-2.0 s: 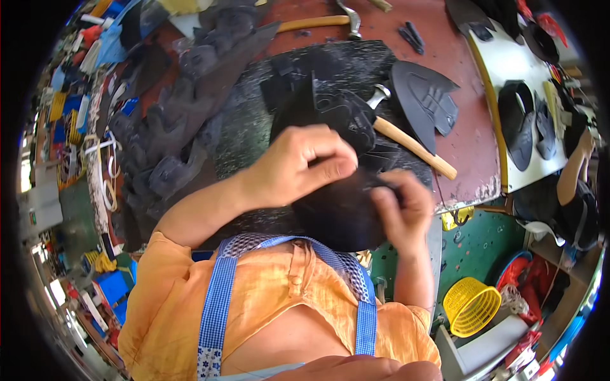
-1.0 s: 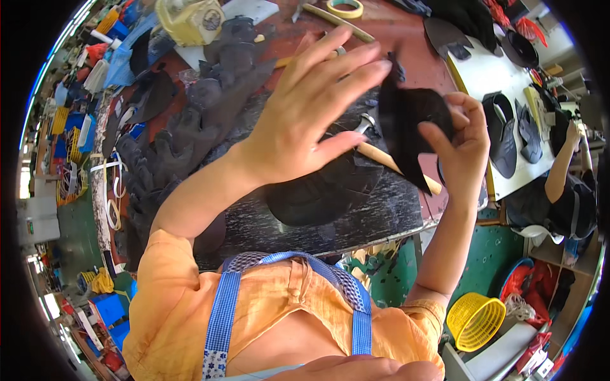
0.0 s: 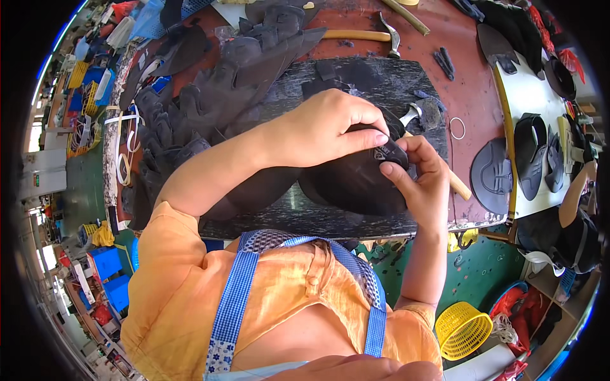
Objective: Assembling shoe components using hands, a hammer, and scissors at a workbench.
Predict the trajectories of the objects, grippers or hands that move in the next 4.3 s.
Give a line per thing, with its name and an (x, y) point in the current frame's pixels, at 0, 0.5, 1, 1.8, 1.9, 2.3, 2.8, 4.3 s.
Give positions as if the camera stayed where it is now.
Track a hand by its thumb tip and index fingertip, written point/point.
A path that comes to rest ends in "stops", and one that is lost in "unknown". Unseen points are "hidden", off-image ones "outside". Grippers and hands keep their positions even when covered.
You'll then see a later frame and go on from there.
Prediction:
black leather shoe upper: (357, 179) (361, 206) (480, 159) (480, 159) hidden hidden hidden hidden
black leather shoe upper: hidden (366, 134) (356, 164) (450, 177) (485, 167) (482, 158) (482, 158) hidden
black leather shoe upper: hidden hidden hidden (353, 164) (353, 164) (361, 177) (350, 192) (479, 151)
black leather shoe upper: hidden hidden hidden hidden hidden hidden (368, 123) (357, 183)
left hand: (380, 144)/(381, 136) (353, 170)/(358, 156) (353, 138)/(356, 116) (359, 138)/(365, 106) (366, 143)/(377, 112) (377, 156)/(374, 134) (370, 159)/(357, 159) (377, 145)/(371, 145)
right hand: (381, 164)/(396, 149) (396, 191)/(401, 180) (434, 161)/(451, 134) (499, 166)/(497, 159) (523, 164)/(525, 157) (388, 155)/(396, 142) (369, 172)/(375, 165) (379, 164)/(387, 156)

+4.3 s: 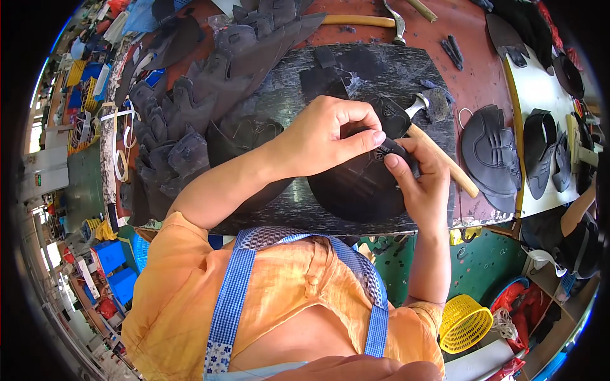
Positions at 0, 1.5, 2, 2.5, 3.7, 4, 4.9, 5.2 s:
black leather shoe upper: (357, 183) (351, 200) (357, 195) (351, 207) (285, 242) (279, 232) (266, 216) (289, 228)
small dark rubber cleaning block: (437, 104) (437, 104) (437, 104) (437, 104) (458, 103) (333, 199) (388, 242) (313, 208)
left hand: (380, 142)/(373, 141) (373, 143)/(371, 150) (367, 136)/(367, 143) (374, 153)/(365, 155) (297, 214)/(315, 178) (288, 214)/(290, 196) (339, 260)/(348, 238) (291, 235)/(294, 219)
right hand: (382, 161)/(390, 152) (384, 156)/(383, 153) (407, 146)/(384, 148) (376, 160)/(381, 161) (451, 108)/(469, 94) (352, 196)/(353, 179) (405, 229)/(413, 208) (329, 202)/(323, 187)

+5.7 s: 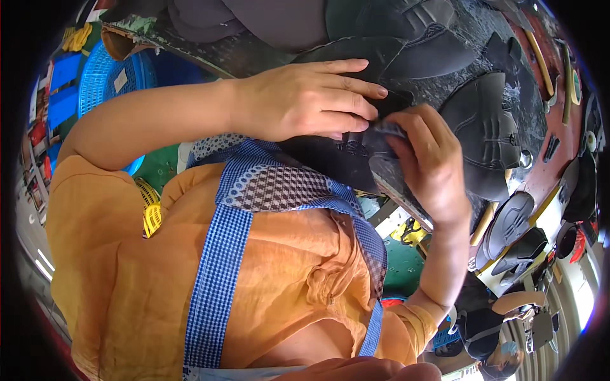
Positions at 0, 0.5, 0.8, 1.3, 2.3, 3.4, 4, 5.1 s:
small dark rubber cleaning block: (389, 129) (415, 163) (427, 168) (404, 145) (413, 136) (412, 128) (432, 113) (399, 145)
left hand: (336, 132)/(369, 123) (329, 130)/(362, 125) (332, 131)/(366, 126) (336, 133)/(364, 125) (331, 133)/(354, 117) (329, 132)/(352, 116) (328, 132)/(355, 117) (336, 132)/(375, 127)
right hand: (395, 137)/(396, 122) (423, 175)/(418, 156) (431, 180)/(427, 162) (415, 157)/(413, 140) (419, 141)/(416, 128) (423, 134)/(423, 120) (436, 121)/(443, 115) (406, 154)/(409, 140)

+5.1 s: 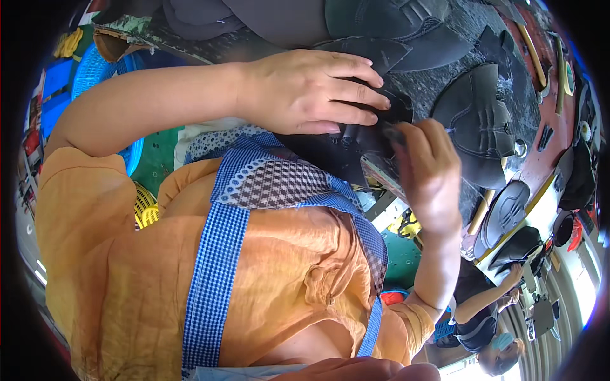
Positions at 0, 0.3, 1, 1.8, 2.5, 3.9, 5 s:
black leather shoe upper: (345, 135) (344, 135) (344, 127) (351, 128) (355, 128) (504, 212) (537, 258)
black leather shoe upper: (475, 119) (475, 119) (475, 119) (475, 119) (475, 119) (475, 135) (461, 186)
small dark rubber cleaning block: (395, 135) (385, 138) (393, 154) (406, 99) (445, 169) hidden hidden
left hand: (332, 125)/(370, 119) (334, 126)/(368, 116) (328, 126)/(357, 106) (327, 124)/(357, 107) (335, 120)/(360, 103) (499, 122)/(521, 115) (538, 199)/(533, 181)
right hand: (401, 145)/(405, 130) (401, 150)/(400, 136) (391, 146)/(403, 155) (412, 108)/(426, 114) (431, 173)/(449, 172) (526, 245)/(530, 244) (520, 196)/(521, 192)

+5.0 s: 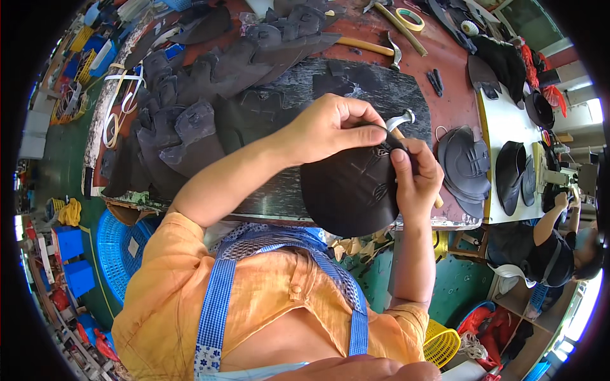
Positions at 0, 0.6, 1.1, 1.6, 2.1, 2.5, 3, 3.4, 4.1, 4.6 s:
black leather shoe upper: (351, 186) (343, 186) (342, 197) (345, 190) (352, 197) (462, 163) (460, 161) (464, 165) (479, 151) (551, 149)
left hand: (385, 138)/(379, 133) (363, 155)/(357, 141) (362, 140)/(357, 142) (367, 141)/(359, 144) (355, 119)/(365, 143) (289, 105)/(302, 97) (253, 111)/(259, 98) (252, 112)/(257, 98) (261, 123)/(265, 115) (252, 135)/(254, 127)
right hand: (394, 149)/(394, 146) (375, 138)/(378, 139) (367, 150)/(374, 143) (367, 148)/(373, 143) (375, 172)/(373, 159) (488, 164)/(494, 165) (470, 172)/(490, 186) (471, 177)/(487, 194) (499, 166)/(501, 160) (557, 158)/(554, 155)

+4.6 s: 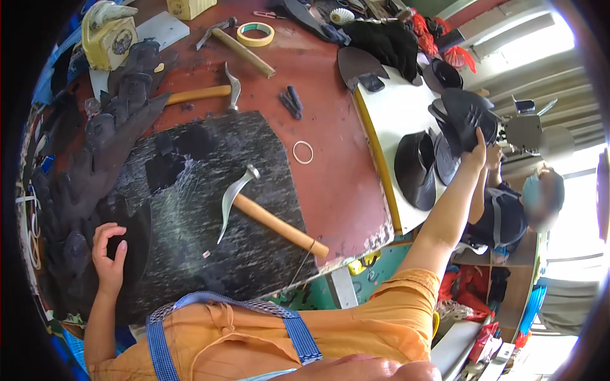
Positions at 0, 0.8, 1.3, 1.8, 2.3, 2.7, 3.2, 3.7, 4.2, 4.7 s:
black leather shoe upper: (129, 238) (129, 238) (129, 238) (129, 238) (131, 235) (97, 269) (107, 336) (124, 355) (131, 357) (130, 356)
black leather shoe upper: (361, 68) (372, 57) (293, 96) (397, 68) hidden hidden hidden hidden hidden hidden
left hand: (122, 243)/(120, 235) (128, 253)/(119, 239) (131, 245)/(126, 236) (100, 229)/(99, 207) (118, 209)/(113, 189) (88, 256)/(78, 230) (101, 337)/(88, 322) (102, 352)/(102, 343) (92, 339)/(97, 334) (98, 337)/(100, 334)
right hand: (475, 127)/(470, 124) (387, 72)/(385, 67) (338, 96)/(331, 71) (436, 99)/(437, 87) outside outside unknown

